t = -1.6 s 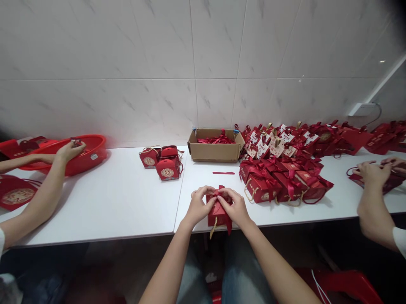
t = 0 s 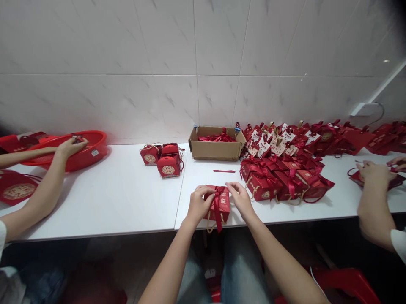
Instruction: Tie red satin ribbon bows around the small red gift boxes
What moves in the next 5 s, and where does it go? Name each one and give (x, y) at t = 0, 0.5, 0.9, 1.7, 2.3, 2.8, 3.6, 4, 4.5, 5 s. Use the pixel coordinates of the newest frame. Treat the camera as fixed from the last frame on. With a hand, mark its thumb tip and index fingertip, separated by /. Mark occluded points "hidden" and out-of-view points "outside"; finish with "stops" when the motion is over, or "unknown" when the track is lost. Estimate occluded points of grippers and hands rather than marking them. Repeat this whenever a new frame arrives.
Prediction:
left hand: (213, 194)/(217, 193) (212, 193)/(216, 193) (212, 194)/(216, 191) (215, 192)/(217, 194) (213, 189)/(216, 191) (216, 190)/(214, 196) (217, 192)/(213, 195) (219, 192)/(217, 194) (219, 195)/(206, 197) (208, 192)/(209, 196)
right hand: (227, 185)/(225, 186) (225, 189)/(228, 195) (218, 191)/(220, 190) (221, 194)/(217, 192) (215, 202)/(219, 191) (215, 203)/(220, 191) (216, 202)/(221, 190) (220, 186)/(222, 184) (225, 186)/(227, 186) (232, 181)/(231, 181)

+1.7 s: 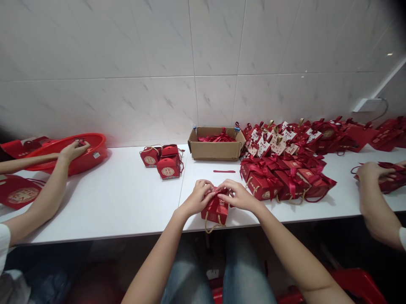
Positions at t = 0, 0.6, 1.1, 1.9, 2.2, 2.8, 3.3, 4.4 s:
left hand: (214, 193)/(216, 196) (212, 190)/(215, 192) (215, 191)/(213, 197) (216, 193)/(213, 197) (218, 193)/(217, 195) (218, 196)/(205, 199) (207, 194)/(208, 197) (203, 196)/(207, 195)
right hand: (220, 195)/(217, 193) (214, 204)/(219, 192) (214, 204)/(219, 192) (215, 203)/(221, 191) (220, 188)/(221, 185) (224, 187)/(226, 187) (232, 182)/(230, 182) (228, 192)/(221, 189)

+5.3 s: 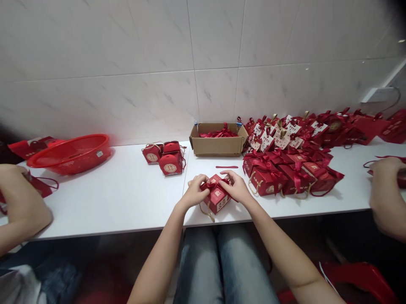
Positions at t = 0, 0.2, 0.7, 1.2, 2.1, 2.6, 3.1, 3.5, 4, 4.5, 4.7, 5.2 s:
red satin ribbon: (211, 185) (213, 187) (213, 186) (214, 185) (217, 184) (220, 184) (217, 182) (215, 177) (214, 178) (215, 179) (214, 179) (222, 185)
left hand: (207, 191)/(209, 189) (209, 192)/(209, 192) (214, 191)/(211, 189) (212, 185)/(211, 186) (218, 186)/(215, 189) (218, 185)/(216, 191) (217, 178)/(212, 184) (216, 176)/(208, 179) (217, 182)/(207, 180) (217, 181)/(210, 177) (216, 182)/(208, 176) (221, 182)/(216, 183)
right hand: (221, 183)/(220, 176) (221, 184)/(217, 180) (224, 180)/(218, 176) (220, 181)/(215, 176) (223, 179)/(219, 177) (223, 177)/(222, 179) (221, 177)/(223, 172) (218, 176)/(220, 175) (216, 179)/(219, 177) (217, 180)/(222, 180) (218, 179)/(223, 176) (224, 173)/(228, 172)

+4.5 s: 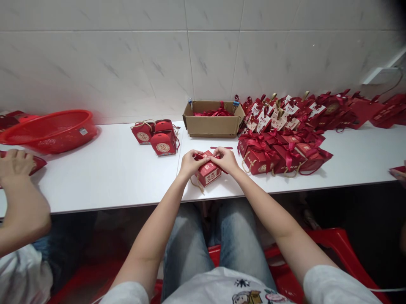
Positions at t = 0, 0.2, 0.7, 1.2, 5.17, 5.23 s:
small red gift box with gold handles: (208, 170) (209, 170) (211, 175) (215, 176) (329, 155) (329, 155)
red satin ribbon: (208, 156) (207, 157) (215, 163) (218, 165) (333, 150) (333, 150)
small red gift box with red handles: (164, 144) (164, 144) (164, 144) (164, 144) (189, 145) (200, 145)
left hand: (210, 158)/(203, 155) (209, 160)/(201, 154) (214, 159)/(209, 161) (218, 164)/(206, 167) (186, 156)/(178, 147) (188, 159)/(184, 151)
right hand: (210, 157)/(215, 158) (211, 156)/(216, 153) (217, 151)/(221, 150) (223, 152)/(229, 154) (224, 216)/(222, 207) (224, 217)/(222, 207)

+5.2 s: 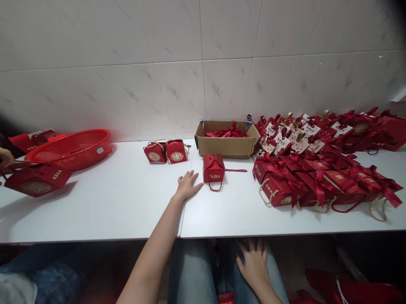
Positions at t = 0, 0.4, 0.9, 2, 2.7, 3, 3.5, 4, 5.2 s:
small red gift box with red handles: (214, 168) (220, 168) (220, 168) (222, 166) (221, 192) (221, 192) (221, 192) (223, 194) (226, 205)
red satin ribbon: hidden hidden hidden hidden (255, 219) (246, 229) (243, 220) (244, 208) (249, 214)
left hand: (201, 182)/(197, 173) (199, 180)/(198, 175) (195, 179)/(196, 176) (221, 176)/(209, 157) (225, 215)/(235, 235) (238, 220)/(242, 223) (243, 234)/(242, 240) (216, 183)/(218, 171) (219, 193)/(227, 188)
right hand: (241, 256)/(238, 242) (249, 182)/(240, 179) (233, 130)/(234, 137) (239, 303)/(233, 294) (260, 221)/(245, 227) (248, 231)/(238, 244) (240, 227)/(236, 225) (237, 185)/(235, 196) (239, 192)/(248, 199)

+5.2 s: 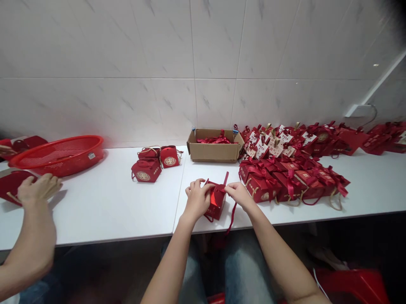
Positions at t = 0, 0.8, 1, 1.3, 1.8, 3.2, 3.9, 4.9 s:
small red gift box with red handles: (214, 201) (213, 201) (213, 202) (211, 201) (211, 203) (210, 208) (211, 209) (214, 199)
red satin ribbon: (233, 207) (227, 205) (224, 200) (216, 197) (214, 184) (212, 197) (214, 199) (217, 187)
left hand: (208, 191)/(215, 187) (212, 190)/(215, 191) (212, 185)/(214, 187) (212, 179)/(216, 181) (200, 162)/(199, 164) (198, 188)/(197, 185) (200, 185)/(201, 186) (150, 197)/(147, 199)
right hand: (225, 189)/(232, 194) (218, 190)/(224, 199) (222, 183)/(222, 185) (215, 178)/(210, 177) (220, 175)/(210, 179) (208, 190)/(207, 193) (208, 191)/(208, 195) (234, 216)/(230, 208)

